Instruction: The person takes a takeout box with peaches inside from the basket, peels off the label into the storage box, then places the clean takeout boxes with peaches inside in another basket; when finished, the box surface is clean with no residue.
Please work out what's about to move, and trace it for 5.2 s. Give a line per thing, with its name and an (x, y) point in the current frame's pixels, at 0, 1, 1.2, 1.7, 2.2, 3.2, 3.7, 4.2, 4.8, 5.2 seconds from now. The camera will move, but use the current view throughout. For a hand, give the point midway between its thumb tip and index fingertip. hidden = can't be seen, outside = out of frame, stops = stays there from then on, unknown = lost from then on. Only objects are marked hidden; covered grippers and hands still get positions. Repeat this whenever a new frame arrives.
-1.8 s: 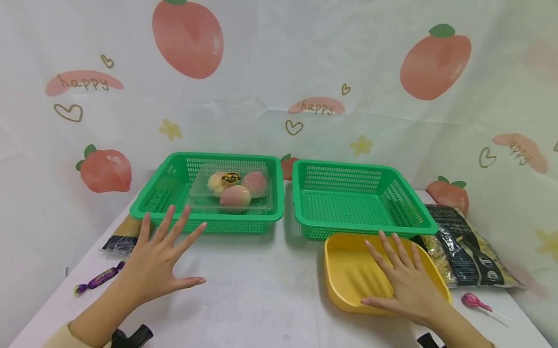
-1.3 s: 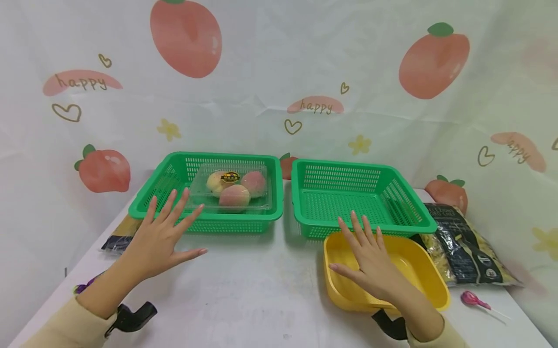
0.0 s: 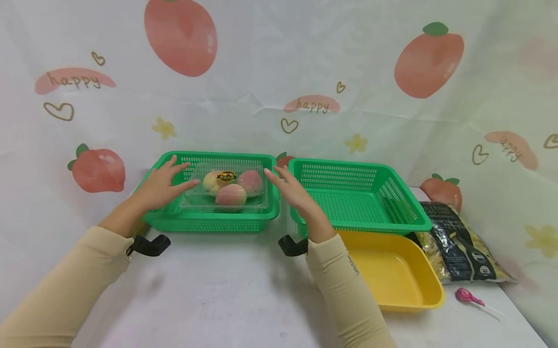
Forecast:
clear plastic takeout box of peaches: (226, 186) (226, 186) (226, 186) (226, 186) (226, 186) (226, 186) (226, 186) (227, 184) (226, 177) (225, 174)
round black and gold sticker label: (226, 177) (226, 177) (226, 177) (226, 177) (226, 177) (226, 177) (227, 176) (227, 174) (226, 166) (224, 164)
left hand: (189, 172) (185, 160) (187, 157) (191, 157) (196, 166) unknown

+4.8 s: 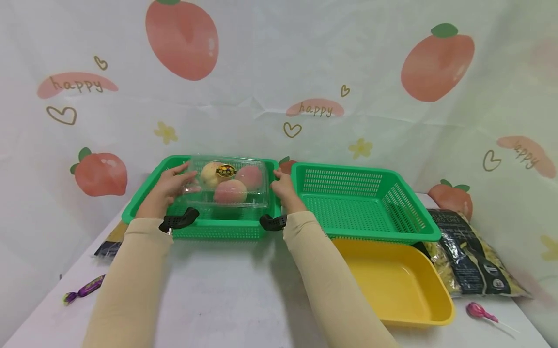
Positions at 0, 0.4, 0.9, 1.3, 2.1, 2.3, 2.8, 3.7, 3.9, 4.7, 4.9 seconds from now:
clear plastic takeout box of peaches: (226, 182) (225, 180) (220, 179) (212, 177) (198, 180) (195, 189) (195, 224) (196, 275) (192, 288) (199, 296) (200, 297)
round black and gold sticker label: (226, 171) (224, 169) (218, 168) (208, 165) (188, 167) (184, 178) (183, 214) (188, 264) (185, 278) (197, 285) (200, 283)
left hand: (188, 166) (184, 164) (175, 166) (163, 169) (136, 182) (129, 191) (123, 225) (122, 275) (120, 288) (134, 292) (138, 290)

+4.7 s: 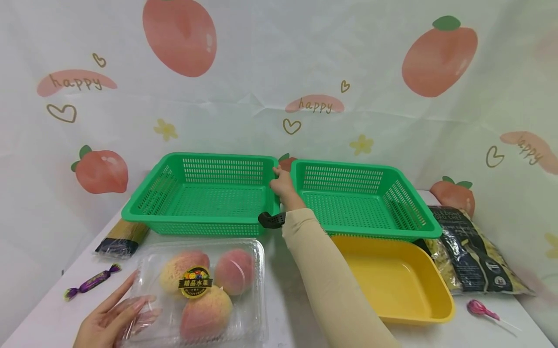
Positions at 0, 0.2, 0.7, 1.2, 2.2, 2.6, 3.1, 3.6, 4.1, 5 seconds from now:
clear plastic takeout box of peaches: (197, 293) (198, 293) (204, 292) (212, 291) (235, 287) (246, 286) (261, 284) (264, 284) (264, 284) hidden
round black and gold sticker label: (195, 282) (198, 280) (204, 277) (212, 273) (235, 270) (244, 269) (259, 266) stops
left hand: (133, 289) (137, 286) (142, 289) (155, 276) (179, 275) (191, 274) (204, 275) (214, 272) (237, 256) unknown
right hand: (271, 174) (271, 174) (270, 175) (268, 174) (263, 174) (265, 174) (266, 185) (257, 220) (251, 256) (253, 260)

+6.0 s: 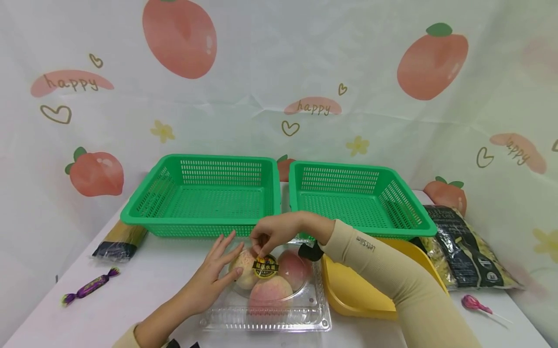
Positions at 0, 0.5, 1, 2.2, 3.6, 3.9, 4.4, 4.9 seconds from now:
round black and gold sticker label: (265, 266) (264, 267) (265, 265) (265, 267) (274, 260) (288, 258) (315, 256) (337, 255)
right hand: (258, 258) (264, 260) (263, 258) (269, 260) (278, 253) (292, 251) (317, 250) (340, 251)

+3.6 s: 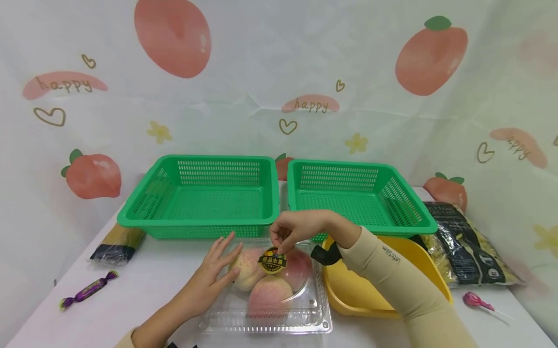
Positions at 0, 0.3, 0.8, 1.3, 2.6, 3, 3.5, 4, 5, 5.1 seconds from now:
round black and gold sticker label: (272, 261) (287, 259) (314, 257) (336, 255) (361, 273) stops
right hand: (277, 254) (291, 252) (316, 250) (339, 251) (363, 266) (363, 266) (377, 260) (388, 241) (411, 162) (410, 160)

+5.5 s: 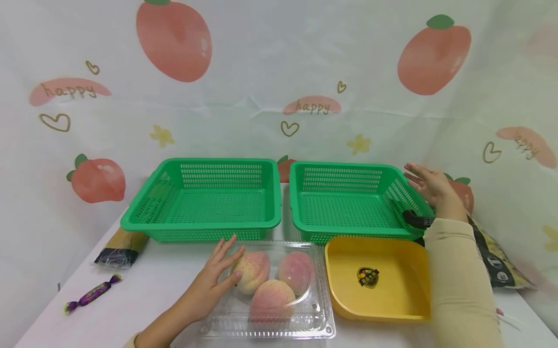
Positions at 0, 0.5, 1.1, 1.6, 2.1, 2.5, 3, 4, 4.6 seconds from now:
clear plastic takeout box of peaches: (270, 289) (270, 289) (270, 289) (270, 289) (269, 290) (268, 295) (268, 294) (294, 231) (320, 195)
right hand: (411, 164) (411, 173) (406, 188) (406, 189) unknown

